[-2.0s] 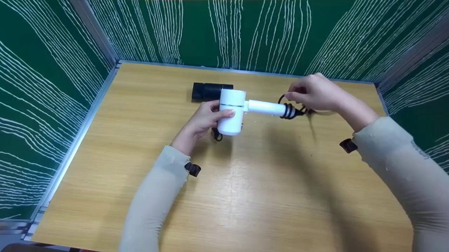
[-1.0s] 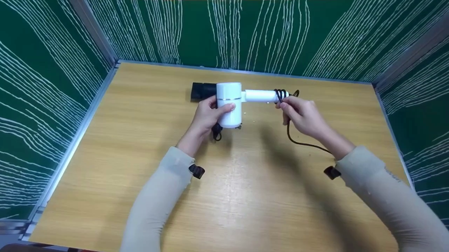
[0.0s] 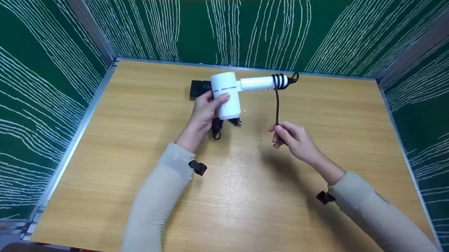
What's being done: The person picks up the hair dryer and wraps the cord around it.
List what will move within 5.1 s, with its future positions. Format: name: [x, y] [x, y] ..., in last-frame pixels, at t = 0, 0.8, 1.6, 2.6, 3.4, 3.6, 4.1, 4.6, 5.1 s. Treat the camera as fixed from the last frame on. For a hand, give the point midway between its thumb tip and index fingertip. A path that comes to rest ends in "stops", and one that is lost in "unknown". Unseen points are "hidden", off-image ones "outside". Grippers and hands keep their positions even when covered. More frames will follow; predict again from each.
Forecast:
white hair dryer with black cord: [241, 87] [242, 85] [245, 103] [245, 111] [245, 104] [245, 103] [247, 100] [247, 94] [248, 92]
left hand: [235, 91] [235, 90] [239, 104] [240, 110] [240, 105] [241, 103] [241, 100] [240, 96] [242, 93]
right hand: [281, 129] [280, 135] [290, 105] [293, 82] [289, 110] [290, 115] [288, 124] [285, 123] [286, 113]

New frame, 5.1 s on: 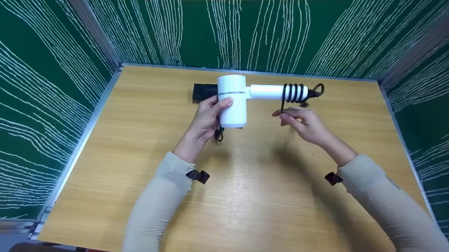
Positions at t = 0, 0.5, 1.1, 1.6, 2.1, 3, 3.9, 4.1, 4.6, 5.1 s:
white hair dryer with black cord: [248, 94] [249, 100] [249, 108] [248, 110] [248, 107] [244, 96] [249, 99] [250, 102] [251, 118] [247, 121]
left hand: [242, 96] [244, 101] [243, 109] [242, 109] [243, 106] [239, 98] [242, 101] [243, 104] [245, 114] [242, 114]
right hand: [286, 115] [292, 107] [293, 112] [292, 101] [289, 95] [283, 114] [279, 119] [280, 117] [285, 121] [279, 122]

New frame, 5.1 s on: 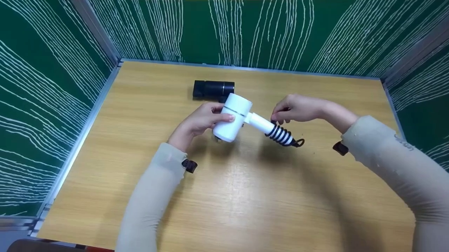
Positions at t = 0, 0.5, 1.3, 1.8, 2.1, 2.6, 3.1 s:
white hair dryer with black cord: [248, 119] [248, 121] [254, 122] [270, 109] [285, 99] [290, 95] [287, 100]
left hand: [243, 112] [244, 114] [254, 114] [257, 95] [253, 95] [234, 103] [219, 112]
right hand: [281, 120] [273, 128] [276, 131] [288, 124] [300, 113] [301, 108] [298, 108]

